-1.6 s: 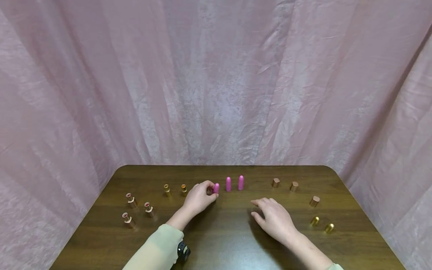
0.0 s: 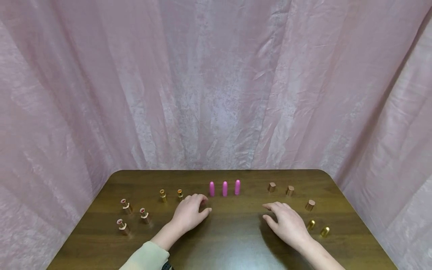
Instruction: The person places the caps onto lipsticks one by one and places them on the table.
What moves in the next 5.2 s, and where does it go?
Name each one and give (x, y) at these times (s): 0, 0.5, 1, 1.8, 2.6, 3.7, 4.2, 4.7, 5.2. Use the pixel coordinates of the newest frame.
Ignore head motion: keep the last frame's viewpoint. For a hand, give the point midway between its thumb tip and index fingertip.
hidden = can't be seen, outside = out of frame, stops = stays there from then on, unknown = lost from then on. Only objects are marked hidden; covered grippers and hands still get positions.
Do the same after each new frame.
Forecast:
gold lipstick cap: (325, 232) (325, 232) (325, 232) (330, 224) (275, 207) (251, 209) stops
gold lipstick tube: (180, 194) (180, 194) (180, 194) (180, 194) (180, 194) (180, 194) (180, 194) (183, 195) (193, 204)
left hand: (207, 205) (228, 226) (257, 244) (260, 248) (225, 230) (177, 197) (179, 194) (182, 196) (191, 206)
right hand: (261, 210) (293, 206) (322, 223) (323, 220) (272, 204) (247, 207) (248, 209) stops

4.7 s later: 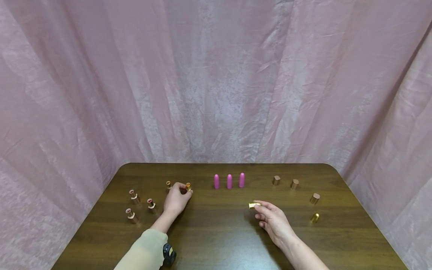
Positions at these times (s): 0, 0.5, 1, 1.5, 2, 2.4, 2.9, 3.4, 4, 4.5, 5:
gold lipstick cap: (254, 205) (256, 205) (253, 205) (249, 205) (242, 206) (239, 207) (236, 208) (236, 208) (235, 209) (222, 201) (208, 185)
gold lipstick tube: (188, 187) (198, 196) (207, 203) (216, 205) (224, 206) (225, 207) (225, 208) (225, 208) (225, 210) (217, 205) (207, 191)
left hand: (188, 189) (196, 198) (206, 204) (215, 206) (222, 207) (224, 208) (226, 209) (227, 209) (226, 211) (216, 205) (205, 191)
right hand: (252, 203) (254, 203) (251, 203) (246, 204) (239, 204) (237, 205) (234, 207) (234, 208) (233, 208) (233, 206) (244, 211)

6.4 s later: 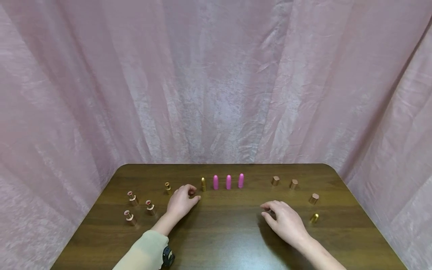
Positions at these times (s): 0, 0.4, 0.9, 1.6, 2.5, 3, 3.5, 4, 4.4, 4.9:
gold lipstick cap: (315, 218) (315, 218) (315, 218) (314, 217) (257, 197) (254, 201) (255, 202) stops
gold lipstick tube: (168, 187) (168, 187) (168, 187) (168, 187) (168, 187) (168, 187) (167, 185) (171, 182) (197, 195) (215, 217)
left hand: (197, 193) (205, 199) (231, 215) (251, 232) (215, 212) (169, 180) (167, 189) (171, 185) (195, 197) (212, 220)
right hand: (260, 210) (287, 205) (313, 207) (308, 216) (253, 194) (250, 198) (250, 199) stops

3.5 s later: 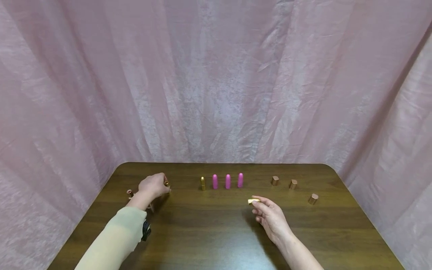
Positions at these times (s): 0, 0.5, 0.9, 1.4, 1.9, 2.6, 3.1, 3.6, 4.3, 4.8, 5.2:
gold lipstick tube: (167, 184) (170, 180) (196, 193) (213, 216) (214, 216) (215, 217) (214, 217) (213, 211) (211, 207) (219, 200) (225, 199)
left hand: (166, 188) (170, 184) (194, 196) (211, 219) (212, 220) (214, 220) (211, 219) (209, 215) (207, 208) (216, 201) (221, 201)

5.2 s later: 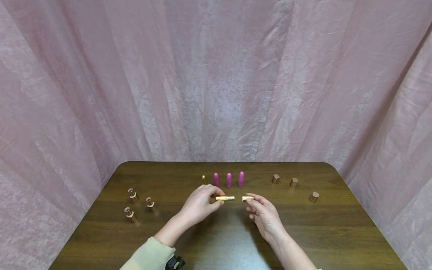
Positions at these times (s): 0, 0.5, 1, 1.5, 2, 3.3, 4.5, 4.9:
gold lipstick cap: (248, 199) (243, 200) (240, 201) (239, 203) (239, 204) (239, 204) (193, 181) (192, 180)
gold lipstick tube: (225, 198) (228, 200) (228, 201) (228, 202) (228, 202) (228, 205) (193, 187) (193, 186)
left hand: (222, 200) (225, 200) (227, 202) (229, 203) (229, 203) (229, 206) (191, 186) (191, 185)
right hand: (244, 196) (239, 197) (237, 199) (236, 201) (236, 202) (235, 203) (256, 203) (256, 205)

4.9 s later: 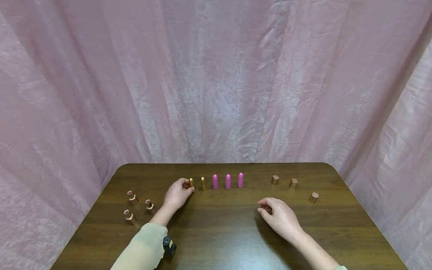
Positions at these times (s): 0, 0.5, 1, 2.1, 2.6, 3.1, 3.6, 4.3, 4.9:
rose-gold faceted lipstick cap: (314, 197) (314, 197) (314, 197) (314, 196) (311, 193) (286, 192) (263, 201) (259, 203) (258, 204)
left hand: (191, 186) (188, 183) (192, 188) (228, 226) (227, 225) (222, 223) (207, 215) (124, 196) (128, 215)
right hand: (256, 206) (257, 206) (277, 198) (308, 194) (305, 192) (281, 190) (260, 198) (256, 200) (255, 201)

